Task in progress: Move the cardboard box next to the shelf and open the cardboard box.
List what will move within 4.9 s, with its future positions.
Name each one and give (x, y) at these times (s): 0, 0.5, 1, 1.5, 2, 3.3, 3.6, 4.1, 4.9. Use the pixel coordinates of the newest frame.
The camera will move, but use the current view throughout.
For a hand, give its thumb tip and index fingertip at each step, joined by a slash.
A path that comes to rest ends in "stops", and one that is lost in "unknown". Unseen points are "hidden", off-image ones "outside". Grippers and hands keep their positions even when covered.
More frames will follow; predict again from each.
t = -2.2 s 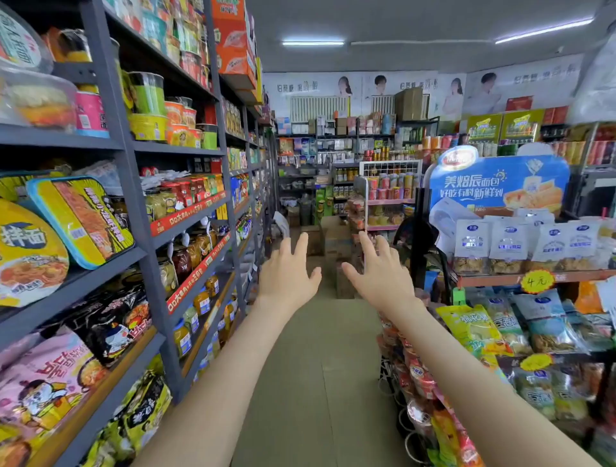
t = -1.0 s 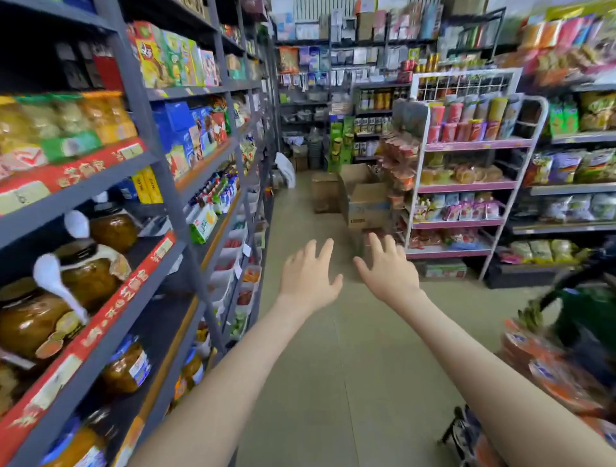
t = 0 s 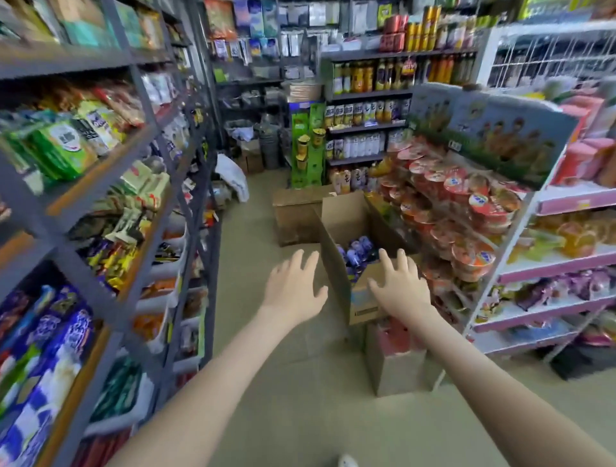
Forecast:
left hand: (327, 283)/(315, 246) (327, 213)/(327, 192) (325, 214)/(347, 198) (347, 203)/(353, 187) (350, 210)/(358, 195) (352, 212)/(364, 206) (350, 229)/(363, 219) (350, 239)/(364, 226) (363, 229)/(369, 225)
right hand: (371, 276)/(383, 247) (347, 220)/(362, 206) (359, 218)/(378, 210) (380, 233)/(404, 230) (372, 242)/(396, 239) (358, 249)/(371, 247) (377, 250)/(398, 243) (366, 253)/(391, 246) (375, 253)/(388, 258)

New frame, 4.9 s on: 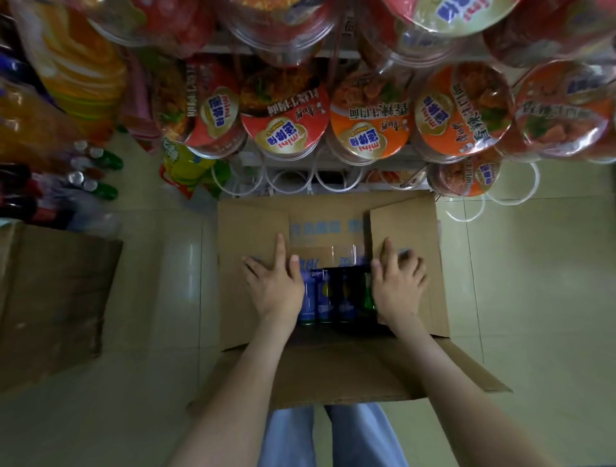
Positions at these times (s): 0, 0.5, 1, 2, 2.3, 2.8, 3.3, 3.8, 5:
brown cardboard box with blue print: (332, 289) (335, 291) (338, 292) (328, 296) (325, 295) (327, 297) (341, 295) (324, 293) (128, 425)
left hand: (293, 257)/(275, 233) (284, 264)/(223, 241) (273, 281)/(231, 236) (258, 286)/(213, 254) (262, 278)/(227, 254) (259, 278)/(229, 255) (255, 284)/(225, 244) (255, 279)/(230, 253) outside
right hand: (374, 259)/(393, 237) (380, 260)/(444, 237) (383, 260)/(440, 238) (394, 275)/(428, 252) (394, 265)/(426, 250) (407, 273)/(426, 253) (417, 267)/(440, 234) (413, 264)/(423, 239) (144, 370)/(174, 285)

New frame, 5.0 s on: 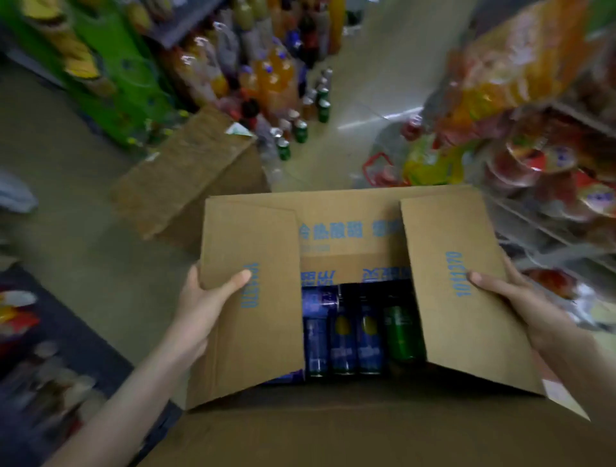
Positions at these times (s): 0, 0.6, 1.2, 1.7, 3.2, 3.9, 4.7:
brown cardboard box with blue print: (356, 313) (129, 141) (54, 72) (78, 84) (103, 101) (88, 63) (95, 89)
left hand: (251, 272)/(225, 258) (50, 172)/(30, 195) (6, 132)/outside (38, 132)/(32, 159) (70, 158)/(56, 182) (77, 124)/(67, 124) (53, 173)/(1, 182)
right hand: (469, 280)/(468, 242) (257, 106)/(251, 88) (152, 45)/(160, 36) (152, 64)/(149, 52) (156, 75)/(164, 70) (155, 68)/(156, 65) (175, 73)/(154, 46)

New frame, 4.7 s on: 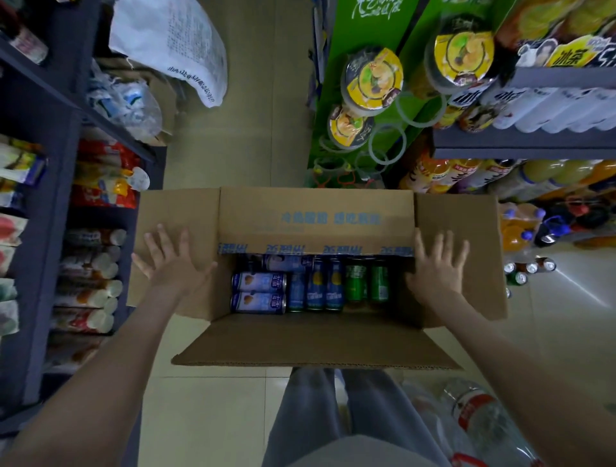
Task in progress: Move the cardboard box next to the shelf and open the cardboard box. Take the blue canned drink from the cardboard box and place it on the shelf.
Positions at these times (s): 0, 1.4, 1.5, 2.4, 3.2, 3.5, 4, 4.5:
brown cardboard box with blue print: (316, 279) (302, 244) (302, 244) (310, 267) stops
blue drink can: (288, 262) (288, 262) (288, 262) (306, 259) outside hidden hidden hidden
left hand: (218, 260)/(180, 227) (271, 208)/(269, 170) (272, 213)/(271, 173) (302, 270)/(299, 244) outside unknown
right hand: (406, 270)/(420, 228) (353, 187)/(356, 143) (336, 209)/(330, 166) (336, 268)/(316, 244) outside unknown

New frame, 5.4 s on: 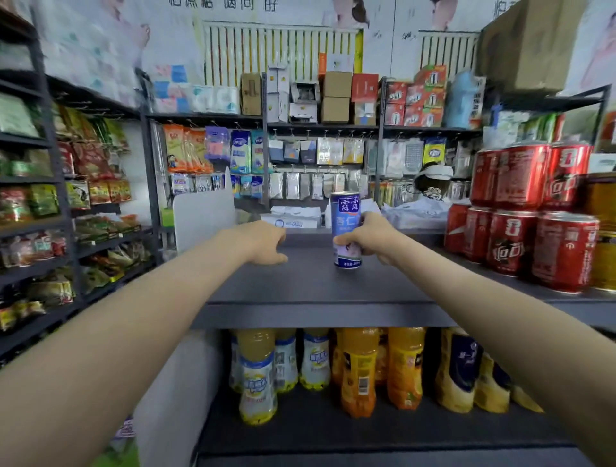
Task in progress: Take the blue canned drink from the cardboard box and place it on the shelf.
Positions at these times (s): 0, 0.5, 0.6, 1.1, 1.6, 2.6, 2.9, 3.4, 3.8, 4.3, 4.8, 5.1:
blue drink can: hidden hidden hidden hidden hidden outside outside outside outside outside (151, 433) (247, 269)
blue drink can: outside outside outside outside outside outside outside outside outside outside (227, 419) (313, 267)
left hand: (288, 254)/(281, 237) (275, 255)/(277, 237) (278, 251)/(281, 232) (253, 258)/(250, 232) outside outside unknown
right hand: (334, 244)/(345, 229) (326, 238)/(342, 224) (323, 240)/(341, 227) (253, 256)/(262, 219) outside outside outside outside outside outside (206, 433)/(224, 382) (312, 254)/(311, 252)

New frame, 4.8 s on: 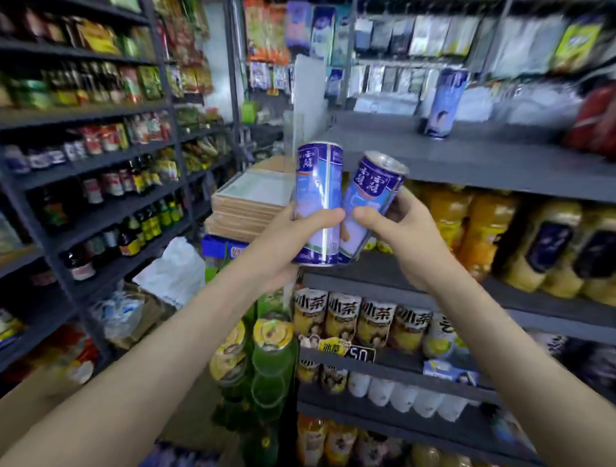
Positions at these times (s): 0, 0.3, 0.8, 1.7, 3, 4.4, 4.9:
blue drink can: (319, 203) (380, 111) (408, 96) (415, 109) (459, 103) hidden hidden
blue drink can: (369, 205) (440, 114) (450, 106) (451, 103) hidden hidden hidden
left hand: (341, 218)/(348, 217) (404, 125)/(395, 111) (427, 114)/(418, 97) (439, 122)/(423, 115) (457, 124)/(443, 116) outside/(82, 443) outside/(93, 443)
right hand: (352, 213)/(358, 191) (440, 104)/(437, 104) (443, 101)/(453, 93) (441, 108)/(462, 90) (454, 111)/(471, 96) outside/(127, 431) (112, 453)/(137, 422)

